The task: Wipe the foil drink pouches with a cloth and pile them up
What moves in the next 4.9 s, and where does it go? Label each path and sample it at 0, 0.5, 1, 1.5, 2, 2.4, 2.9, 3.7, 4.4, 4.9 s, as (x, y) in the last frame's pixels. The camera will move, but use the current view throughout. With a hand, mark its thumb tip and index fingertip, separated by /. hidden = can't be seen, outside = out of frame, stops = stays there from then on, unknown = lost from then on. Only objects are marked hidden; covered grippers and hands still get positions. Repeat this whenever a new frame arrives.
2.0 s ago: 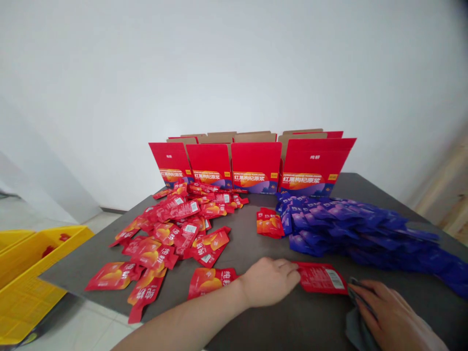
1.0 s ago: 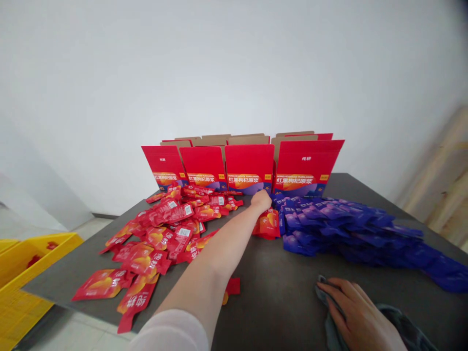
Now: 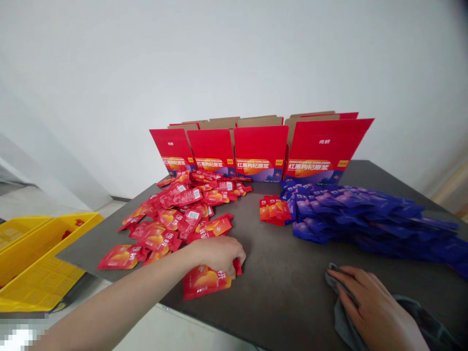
grey-blue cloth: (358, 317) (363, 316) (334, 307) (352, 313) (330, 302) (342, 315) (355, 324) (362, 312) (346, 305) (334, 300)
red foil drink pouch: (209, 280) (308, 260) (310, 266) (306, 272) (296, 266) (302, 266) (307, 267) (311, 270) (304, 259) (305, 268)
left hand: (235, 277)/(239, 273) (288, 242)/(278, 240) (282, 258)/(283, 256) (281, 260)/(283, 257) (277, 257)/(279, 253) (278, 255)/(278, 252) (278, 255)/(279, 251) (283, 258)/(287, 248) (276, 244)/(276, 250) (284, 269)/(282, 267)
right hand: (337, 289)/(329, 272) (344, 287)/(336, 275) (295, 278)/(288, 265) (336, 275)/(334, 270) (305, 263)/(300, 257) (325, 281)/(318, 267) (345, 286)/(338, 280) (354, 277)/(347, 270) unknown

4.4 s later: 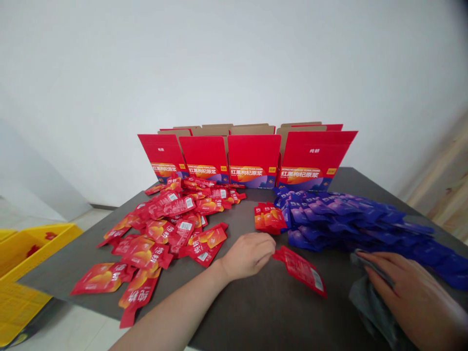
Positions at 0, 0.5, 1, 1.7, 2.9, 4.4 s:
grey-blue cloth: (343, 315) (332, 311) (349, 313) (338, 305) (327, 305) (322, 318)
red foil drink pouch: (302, 270) (302, 279) (310, 279) (303, 270) (277, 218) (274, 217)
red foil drink pouch: (209, 239) (209, 239) (209, 239) (209, 239) (209, 239) (278, 270)
left hand: (273, 255)/(273, 261) (281, 280)/(279, 279) (280, 277)/(279, 276) (274, 256)/(273, 257) (270, 201)/(270, 194) (283, 287)/(281, 259)

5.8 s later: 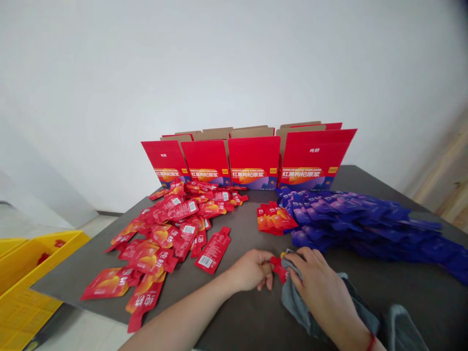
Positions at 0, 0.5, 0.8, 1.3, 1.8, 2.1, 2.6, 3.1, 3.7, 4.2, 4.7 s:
grey-blue cloth: (314, 302) (334, 307) (324, 315) (326, 320) (344, 316) (347, 308) (319, 316) (344, 320) (320, 306) (322, 319) (333, 315)
red foil drink pouch: (287, 268) (299, 271) (295, 269) (295, 271) (303, 273) (305, 271) (291, 273) (300, 273) (290, 273) (291, 273) (297, 274)
left hand: (273, 269)/(278, 277) (275, 269)/(279, 275) (273, 269)/(276, 274) (275, 268)/(277, 274) (275, 269)/(278, 273) (272, 260)/(281, 264) (269, 269)/(280, 271) (267, 269)/(273, 272) stops
right hand: (291, 268)/(284, 260) (322, 273)/(320, 265) (298, 284)/(289, 279) (308, 284)/(304, 280) (340, 287)/(336, 285) (334, 270)/(332, 265) (298, 278)/(292, 274) (335, 286)/(333, 286) (298, 264)/(294, 263) (301, 279)/(294, 274) (322, 277)/(316, 273)

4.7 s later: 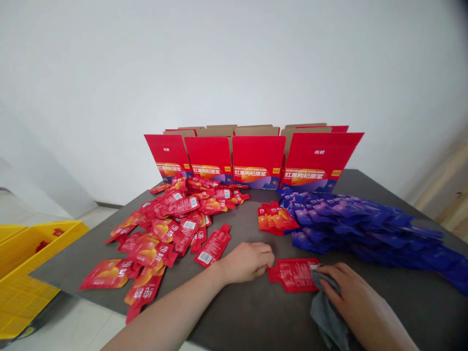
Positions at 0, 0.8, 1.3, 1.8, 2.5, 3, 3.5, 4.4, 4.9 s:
grey-blue cloth: (331, 317) (332, 310) (331, 304) (332, 307) (335, 311) (335, 316) (327, 312) (335, 310) (317, 311)
red foil drink pouch: (297, 274) (277, 218) (289, 217) (285, 219) stops
red foil drink pouch: (214, 247) (214, 247) (214, 247) (214, 247) (281, 270) (298, 268) (294, 268) (296, 278) (297, 274)
left hand: (266, 268)/(270, 270) (267, 194)/(272, 196) (293, 219)/(289, 209) (277, 224)/(273, 212) (276, 251)/(274, 251) (263, 263)/(277, 265) (278, 284)/(272, 266) (280, 282)/(276, 267) (269, 272)/(278, 262)
right hand: (322, 279)/(315, 275) (329, 274)/(321, 273) (329, 275)/(320, 272) (328, 277)/(323, 272) (328, 277)/(321, 272) (321, 277)/(311, 269) (314, 280)/(306, 271) (328, 279)/(322, 273) (281, 278)/(271, 269)

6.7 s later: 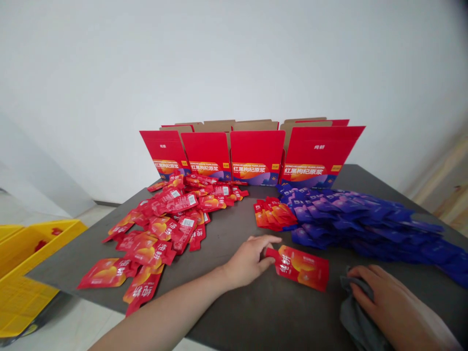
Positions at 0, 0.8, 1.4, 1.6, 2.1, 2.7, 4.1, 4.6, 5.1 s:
grey-blue cloth: (360, 319) (322, 319) (311, 300) (324, 306) (333, 300) (334, 300) (345, 319) (326, 317) (324, 314)
red foil drink pouch: (301, 267) (291, 273) (281, 269) (291, 273) (277, 229) (277, 211) (283, 214) stops
red foil drink pouch: (211, 203) (211, 203) (211, 203) (211, 203) (211, 203) (211, 203) (296, 283) (292, 276) (290, 278)
left hand: (275, 262)/(281, 245) (268, 269)/(270, 273) (270, 268)/(270, 272) (272, 267)/(271, 271) (263, 201)/(263, 202) (275, 191)/(272, 187) (280, 255)/(275, 261) (275, 265)/(268, 275) (275, 271)/(265, 279)
right hand: (350, 284)/(345, 278) (302, 285)/(295, 284) (285, 264)/(278, 265) (311, 270)/(302, 268) (332, 276)/(323, 271) (332, 276)/(323, 271) (336, 285)/(326, 274) (315, 285)/(306, 274) (310, 272)/(303, 268)

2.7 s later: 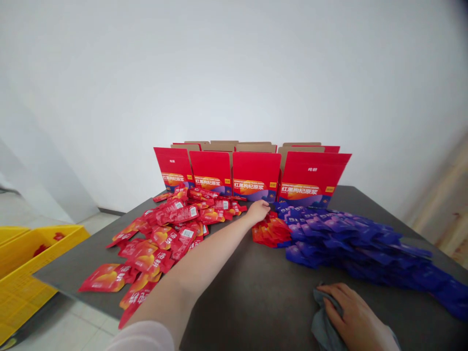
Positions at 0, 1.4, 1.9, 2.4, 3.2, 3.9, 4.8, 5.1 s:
grey-blue cloth: (327, 324) (337, 343) (316, 339) (316, 338) outside (308, 339) (320, 338) (349, 343)
red foil drink pouch: (211, 215) (285, 297) (282, 291) (280, 293) (286, 296) (279, 291) (284, 295) (296, 291)
left hand: (272, 207)/(269, 203) (273, 270)/(269, 277) (268, 281)/(261, 291) (268, 287)/(258, 296) (264, 289)/(260, 295) (264, 288)/(262, 294) (267, 290)/(264, 292) (269, 278)/(267, 282)
right hand: (325, 297)/(316, 292) (327, 306)/(319, 295) (306, 305)/(299, 293) (303, 291)/(297, 287) (303, 318)/(293, 313) (286, 292)/(280, 288) (306, 291)/(300, 290) (339, 297)/(335, 293)

